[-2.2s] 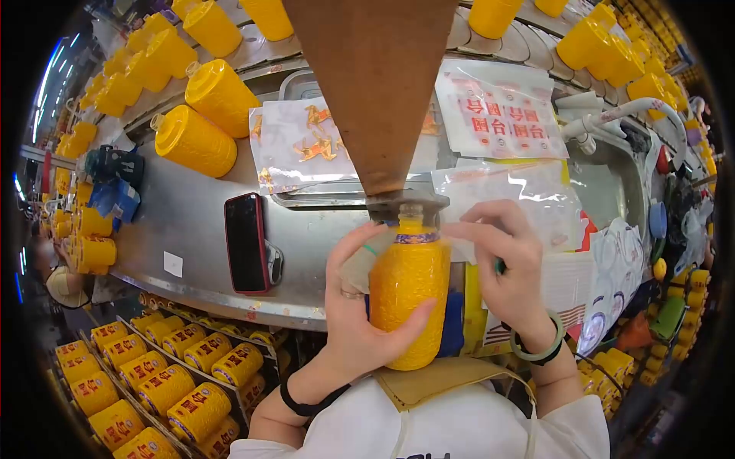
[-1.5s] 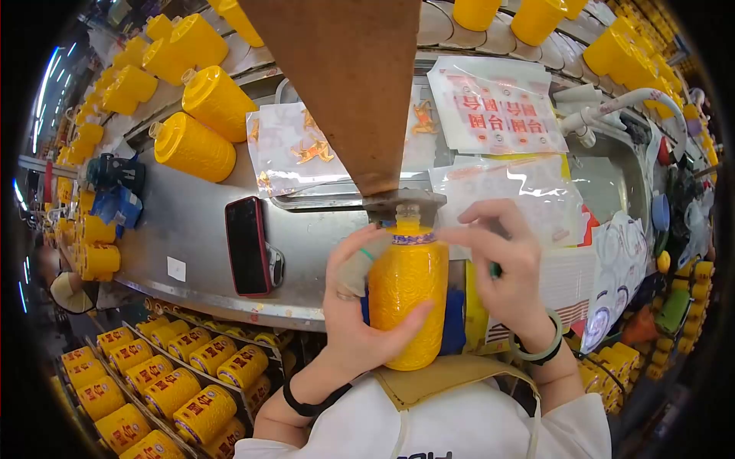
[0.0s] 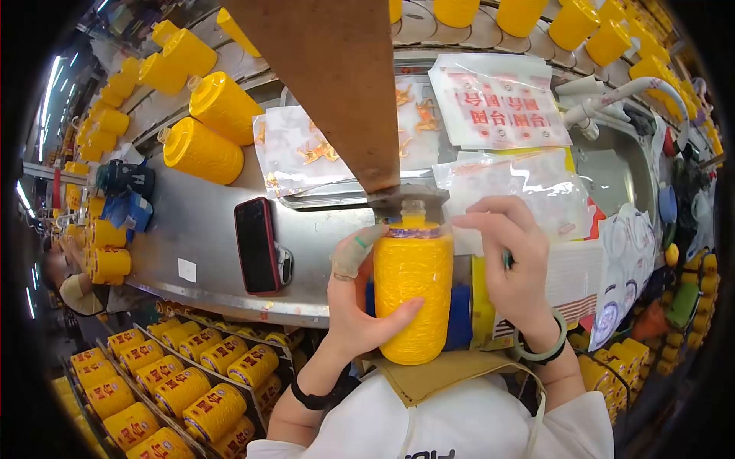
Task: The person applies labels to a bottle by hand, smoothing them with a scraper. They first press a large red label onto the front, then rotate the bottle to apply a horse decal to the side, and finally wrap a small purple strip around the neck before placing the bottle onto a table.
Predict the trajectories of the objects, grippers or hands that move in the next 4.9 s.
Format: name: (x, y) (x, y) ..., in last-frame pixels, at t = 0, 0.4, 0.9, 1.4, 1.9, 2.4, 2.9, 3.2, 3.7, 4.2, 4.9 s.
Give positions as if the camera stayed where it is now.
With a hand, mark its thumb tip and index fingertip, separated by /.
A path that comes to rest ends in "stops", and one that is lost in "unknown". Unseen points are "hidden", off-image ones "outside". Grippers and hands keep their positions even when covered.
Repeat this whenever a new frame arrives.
purple patterned strip: (416, 233) (416, 232) (414, 233) (413, 234) (416, 233) (414, 230) (428, 230) (431, 228) (428, 228) (421, 232) (417, 231)
small green scraper: (506, 259) (486, 273) (479, 267) (477, 275) (476, 277) (491, 268) (465, 318) (450, 343) (447, 347) (486, 308) (471, 283)
left hand: (425, 298)/(385, 231) (423, 302)/(386, 234) (424, 300)/(381, 230) (422, 298)/(394, 238) (416, 297)/(397, 234) (340, 243)/(403, 213) (344, 247)/(385, 209) (334, 241)/(384, 204) (370, 232)/(402, 219) (377, 271)/(386, 220) (404, 266)/(396, 229)
right hand: (488, 233)/(461, 220) (470, 248)/(446, 228) (461, 249)/(447, 231) (462, 256)/(433, 231) (460, 254)/(431, 230) (463, 260)/(461, 225) (434, 347)/(438, 278) (442, 341)/(438, 276) (439, 342)/(441, 281) (436, 322)/(463, 242) (420, 289)/(434, 229)

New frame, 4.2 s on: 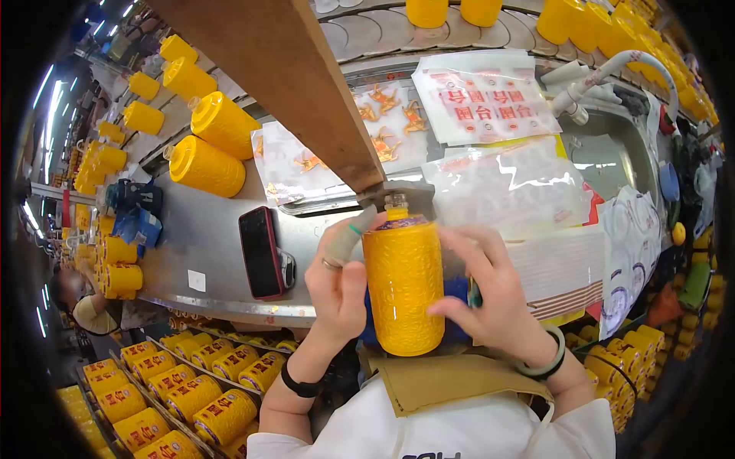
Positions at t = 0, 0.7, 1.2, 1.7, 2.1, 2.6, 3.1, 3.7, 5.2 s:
small green scraper: (473, 294) (456, 269) (469, 272) (461, 316) (454, 345) (448, 328) (447, 347) (445, 337) (449, 330)
left hand: (361, 260)/(369, 214) (392, 258)/(380, 223) (363, 244)/(378, 218) (343, 234)/(369, 210) (328, 223)/(364, 207) (344, 239)/(362, 205) (324, 222)/(367, 212) (307, 224)/(349, 205) (361, 247)/(362, 212)
right hand: (425, 311)/(445, 230) (407, 278)/(415, 220) (420, 294)/(445, 218) (422, 337)/(445, 259) (436, 344)/(427, 287) (428, 330)/(446, 258) (440, 334)/(439, 273) (437, 336)/(441, 267) (420, 328)/(445, 259)

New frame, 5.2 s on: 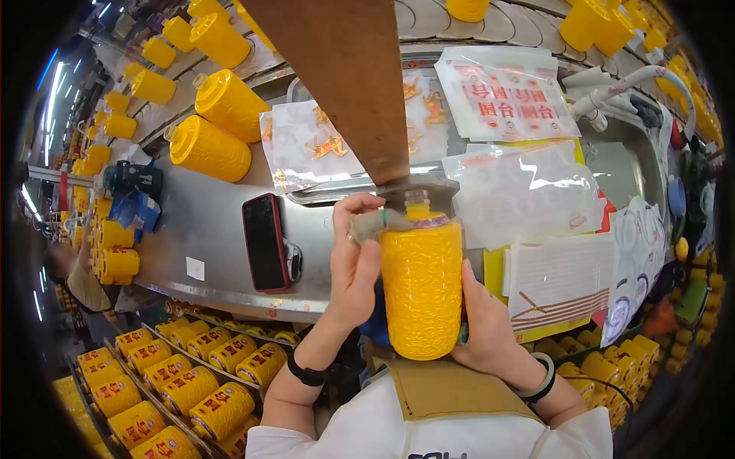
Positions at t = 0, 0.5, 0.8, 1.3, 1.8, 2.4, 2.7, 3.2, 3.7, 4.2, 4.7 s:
yellow embossed bottle: (421, 287) (421, 285) (421, 287) (427, 290) (424, 288) (424, 289) (425, 289) (434, 303) (435, 297) (433, 287) (432, 287)
purple patterned strip: (427, 221) (419, 220) (432, 220) (438, 219) (440, 219) (441, 219) (444, 220) (439, 225) (433, 230) (428, 226) (429, 225)
small green scraper: (464, 334) (461, 333) (460, 345) (458, 365) (455, 366) (452, 366) (451, 367) (459, 368) hidden hidden hidden
left hand: (384, 247)/(384, 207) (348, 209)/(383, 193) (345, 218)/(388, 198) (352, 223)/(389, 201) (358, 217)/(401, 207) (363, 215)/(400, 207) (375, 221)/(398, 204) (466, 245)/(434, 224) (456, 339)/(423, 276) (460, 334)/(443, 279) (457, 331)/(444, 279)
right hand: (433, 330)/(466, 260) (431, 329)/(469, 259) (435, 329)/(466, 260) (461, 339)/(450, 291) (454, 327)/(460, 270) (460, 324)/(471, 269) (452, 345)/(435, 302) (450, 349)/(438, 315) (564, 188)/(559, 170) (563, 158)/(550, 142) (551, 146)/(536, 123)

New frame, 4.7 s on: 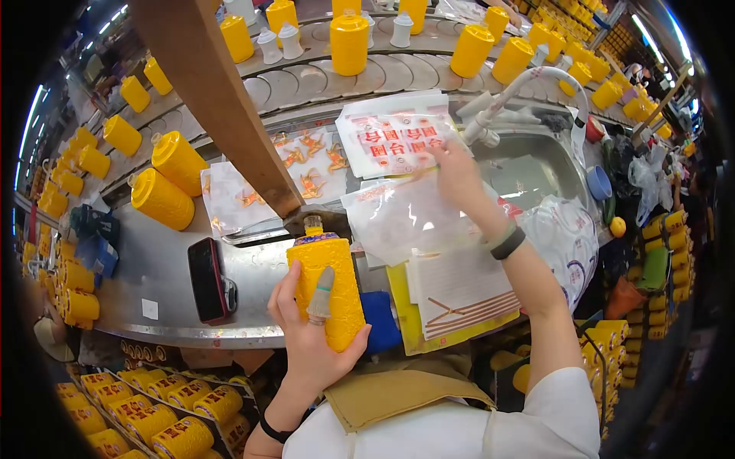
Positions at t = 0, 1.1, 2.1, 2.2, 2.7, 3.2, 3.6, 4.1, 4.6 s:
thin brown decal strip: hidden hidden (443, 261) (434, 254) (428, 268) (366, 336) (341, 352) stops
red character label: (436, 149) (457, 157) stops
small green scraper: hidden hidden (465, 249) (466, 247) (469, 275) (415, 339) (391, 349) stops
left hand: (361, 328)/(330, 275) (376, 355)/(312, 282) (352, 344)/(300, 293) (346, 343)/(291, 294) (336, 337)/(301, 302) (344, 339)/(292, 294) (341, 358)/(295, 302) unknown
right hand: (439, 169)/(423, 153) (454, 144)/(469, 143) (449, 264)/(454, 246) (450, 253)/(455, 246) (441, 272)/(443, 275) (377, 343)/(383, 338) (355, 353)/(362, 350) (358, 349)/(369, 348) (359, 349)/(367, 347)

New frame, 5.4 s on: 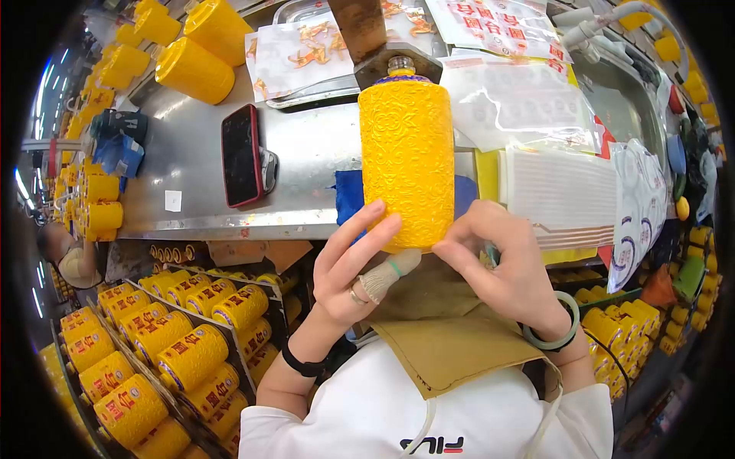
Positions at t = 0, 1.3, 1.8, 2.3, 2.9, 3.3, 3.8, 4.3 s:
small green scraper: (490, 252) (509, 242) (507, 241) (505, 244) (506, 246) (511, 244) (506, 244) (504, 242)
left hand: (398, 256)/(414, 253) (392, 244)/(379, 230) (398, 245)/(396, 242) (407, 246)/(407, 233) (399, 247)/(395, 234) (385, 250)/(382, 233) (409, 244)/(423, 244) (404, 246)/(419, 243)
right hand: (442, 250)/(452, 249) (466, 243)/(472, 241) (464, 243)/(470, 240) (461, 245)/(468, 243) (462, 245)/(470, 242) (464, 245)/(473, 242) (460, 243)/(467, 242) (459, 244)/(466, 241)

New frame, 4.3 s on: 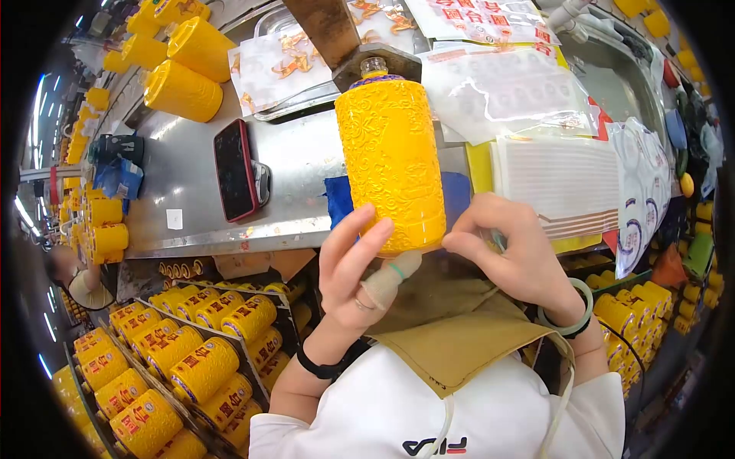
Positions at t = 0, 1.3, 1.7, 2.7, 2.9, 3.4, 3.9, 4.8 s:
thin brown decal strip: (428, 249) (405, 255) (409, 253) (425, 248) (433, 244) (426, 253) stops
red character label: (543, 42) (543, 42) (543, 42) (543, 42) (543, 42) (543, 42) (545, 40) (587, 87)
small green scraper: (497, 239) (477, 239) (478, 239) (478, 236) (493, 231) (528, 216) hidden hidden
left hand: (395, 249)/(407, 246) (384, 249)/(358, 227) (383, 249)/(358, 227) (403, 257)/(397, 233) (415, 254)/(428, 249) (400, 252)/(397, 245) (426, 244)/(376, 181) (424, 235)/(372, 157)
right hand: (450, 243)/(458, 240) (432, 241)/(448, 229) (430, 244)/(446, 230) (439, 231)/(443, 232) (461, 219)/(455, 225) (492, 198)/(481, 193) (555, 34)/(559, 38) (588, 71)/(595, 77)

